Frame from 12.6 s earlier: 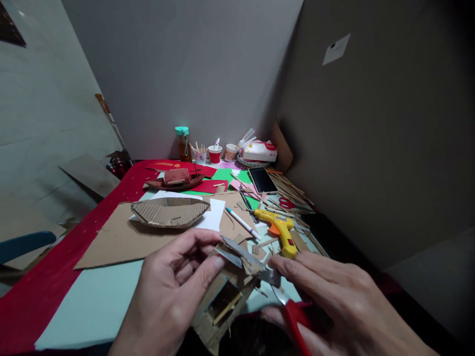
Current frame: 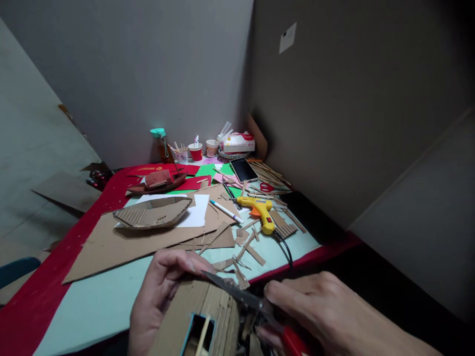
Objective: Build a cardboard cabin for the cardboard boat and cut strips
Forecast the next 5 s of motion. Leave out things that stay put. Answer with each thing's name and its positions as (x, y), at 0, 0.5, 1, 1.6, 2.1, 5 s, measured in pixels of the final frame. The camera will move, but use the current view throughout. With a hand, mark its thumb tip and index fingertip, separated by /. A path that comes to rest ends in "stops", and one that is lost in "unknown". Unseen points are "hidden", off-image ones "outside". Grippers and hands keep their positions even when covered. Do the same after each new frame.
cardboard cabin with windows: (199, 321) (164, 312) (173, 306) (167, 255) (166, 234) hidden
large red-handled scissors: (269, 314) (304, 263) (270, 266) (294, 244) (274, 252) (220, 291)
left hand: (197, 270)/(193, 272) (177, 250)/(187, 238) (156, 267)/(189, 248) (179, 250)/(176, 228) (188, 243)/(191, 224) unknown
right hand: (262, 325)/(285, 346) (270, 283)/(266, 258) (229, 271)/(228, 251) (282, 236)/(271, 226) (249, 244)/(249, 239) (215, 298)/(216, 271)

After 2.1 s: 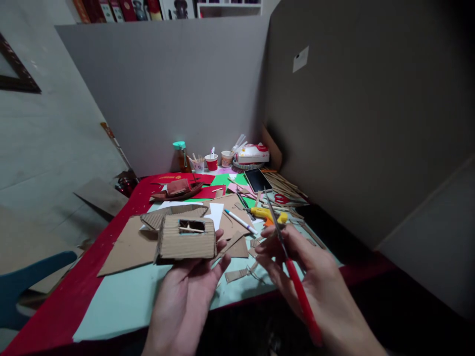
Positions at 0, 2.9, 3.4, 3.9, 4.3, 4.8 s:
cardboard cabin with windows: (186, 238) hidden hidden (180, 267) (194, 264) (185, 263)
large red-handled scissors: (289, 265) (235, 298) (236, 299) (283, 257) (231, 260) (211, 247)
right hand: (263, 255)/(263, 250) (230, 304)/(231, 278) (241, 302)/(232, 308) (266, 261)/(264, 261) (219, 279)/(222, 245) (219, 260)/(207, 239)

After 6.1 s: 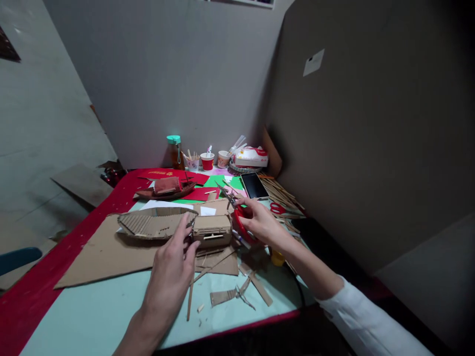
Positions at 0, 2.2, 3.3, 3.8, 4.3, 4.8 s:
large red-handled scissors: (239, 212) hidden (343, 346) (341, 340) (339, 334) (336, 327)
bunch of cardboard scraps: (243, 289) (243, 289) (294, 292) (291, 288) (305, 302) (315, 302)
left hand: (194, 238)/(187, 213) (201, 309)/(206, 280) (271, 316)/(280, 289) (296, 345)/(285, 311) (275, 330)/(293, 316) (268, 308)/(288, 291)

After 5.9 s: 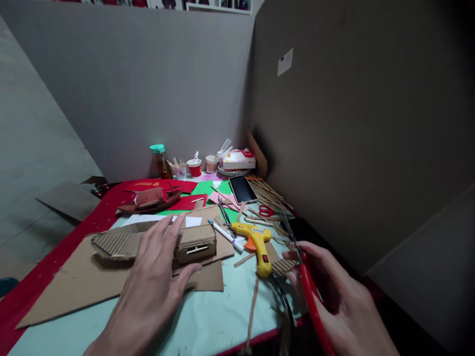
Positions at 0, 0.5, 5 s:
cardboard cabin with windows: (195, 243) (194, 247) (197, 325)
large red-handled scissors: (304, 272) (304, 277) (293, 352)
left hand: (195, 255)/(185, 213) (185, 252)/(192, 216) (183, 324)/(165, 279)
right hand: (296, 271)/(292, 248) (299, 282)/(292, 254) outside

